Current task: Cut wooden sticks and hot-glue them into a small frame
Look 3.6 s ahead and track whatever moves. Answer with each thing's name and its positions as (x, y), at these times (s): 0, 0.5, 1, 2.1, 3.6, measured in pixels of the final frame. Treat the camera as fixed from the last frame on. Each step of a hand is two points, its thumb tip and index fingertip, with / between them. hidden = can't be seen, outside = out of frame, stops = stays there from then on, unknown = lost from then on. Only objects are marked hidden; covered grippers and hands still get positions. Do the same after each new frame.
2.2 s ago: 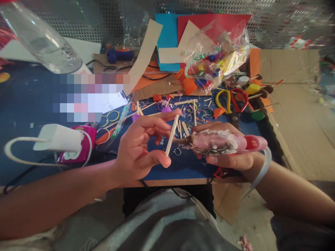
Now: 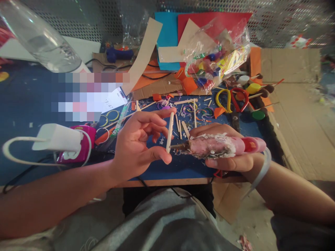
pink hot glue gun: (220, 146) (219, 136) hidden (182, 115) (237, 128)
wooden stick: (170, 132) (170, 133) (166, 125) (159, 124) (179, 134)
wooden stick: (177, 123) (177, 123) (177, 123) hidden (182, 134)
left hand: (172, 170)/(165, 127) (171, 169)/(164, 127) (168, 159)/(160, 121) (166, 165)/(149, 116) (185, 165)/(179, 132)
right hand: (208, 167)/(191, 163) (199, 156)/(188, 151) unknown

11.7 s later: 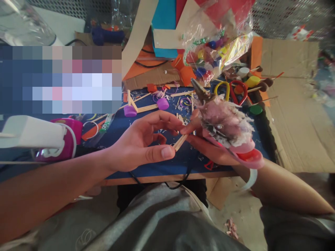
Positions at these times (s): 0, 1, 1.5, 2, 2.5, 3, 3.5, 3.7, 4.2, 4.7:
pink hot glue gun: (228, 130) (217, 144) (216, 124) (215, 102) (210, 116) (209, 117) (221, 110) (224, 115) (219, 120) (219, 120)
wooden stick: (179, 142) (178, 148) (173, 130) (177, 141) (179, 143) (179, 143) (170, 128) (164, 119) (165, 122) (166, 126)
wooden stick: (181, 144) (181, 148) (176, 130) (180, 142) (182, 144) (182, 143) (173, 128) (167, 119) (168, 122) (169, 126)
left hand: (173, 160)/(182, 128) (183, 162)/(178, 126) (179, 150)/(167, 115) (183, 171)/(177, 125) (184, 174)/(180, 136) (183, 171)/(179, 154) (178, 167)/(165, 130) (174, 155)/(162, 122) (174, 157)/(163, 121) (176, 167)/(162, 125)
right hand: (184, 134)/(184, 131) (185, 144)/(188, 145) unknown

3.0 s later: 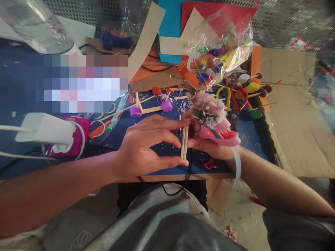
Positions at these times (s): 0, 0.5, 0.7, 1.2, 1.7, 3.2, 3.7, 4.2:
pink hot glue gun: (212, 119) (224, 113) (227, 117) (222, 122) (222, 122) (223, 123) (223, 125) (221, 136)
wooden stick: (183, 142) (176, 128) (172, 119) (172, 122) (173, 125) (174, 125) (174, 125) (171, 121)
wooden stick: (186, 143) (179, 128) (174, 119) (175, 122) (176, 125) (177, 125) (177, 125) (173, 121)
left hand: (187, 170)/(183, 153) (183, 164)/(172, 129) (180, 152)/(169, 121) (179, 155)/(171, 121) (181, 164)/(170, 125) (182, 164)/(174, 126) (176, 170)/(168, 126) (173, 165)/(163, 121)
right hand: (183, 152)/(194, 135) (201, 127)/(203, 130) (213, 133)/(206, 135) (210, 141)/(193, 118) (209, 142)/(200, 130) (212, 142)/(197, 122) (215, 143)/(196, 123) (218, 164)/(196, 142)

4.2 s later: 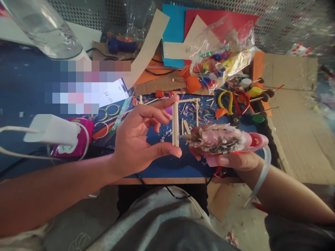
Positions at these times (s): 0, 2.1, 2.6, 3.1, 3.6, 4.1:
wooden stick: (174, 125) (174, 127) (175, 129) (176, 132) (177, 134) (178, 136)
wooden stick: (177, 125) (176, 127) (178, 129) (179, 132) (179, 134) (181, 137)
left hand: (176, 168)/(167, 124) (178, 173)/(171, 126) (178, 174)/(171, 130) (180, 177)/(171, 133) (177, 179)/(168, 134) (178, 179)/(169, 135)
right hand: (221, 168)/(199, 146) (220, 171)/(195, 147) (218, 169)/(195, 148) (219, 166)/(196, 146) (219, 165)/(198, 151) (219, 161)/(200, 139)

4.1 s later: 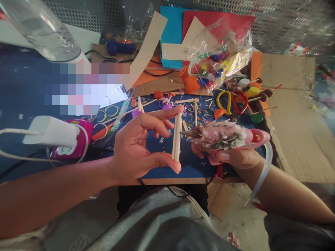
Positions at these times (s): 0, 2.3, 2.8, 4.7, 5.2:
left hand: (176, 180)/(167, 136) (182, 181)/(174, 140) (184, 177)/(172, 139) (181, 177)/(167, 137) (181, 174)/(165, 136)
right hand: (216, 161)/(198, 139) (211, 154)/(197, 133) (217, 158)/(202, 132) unknown

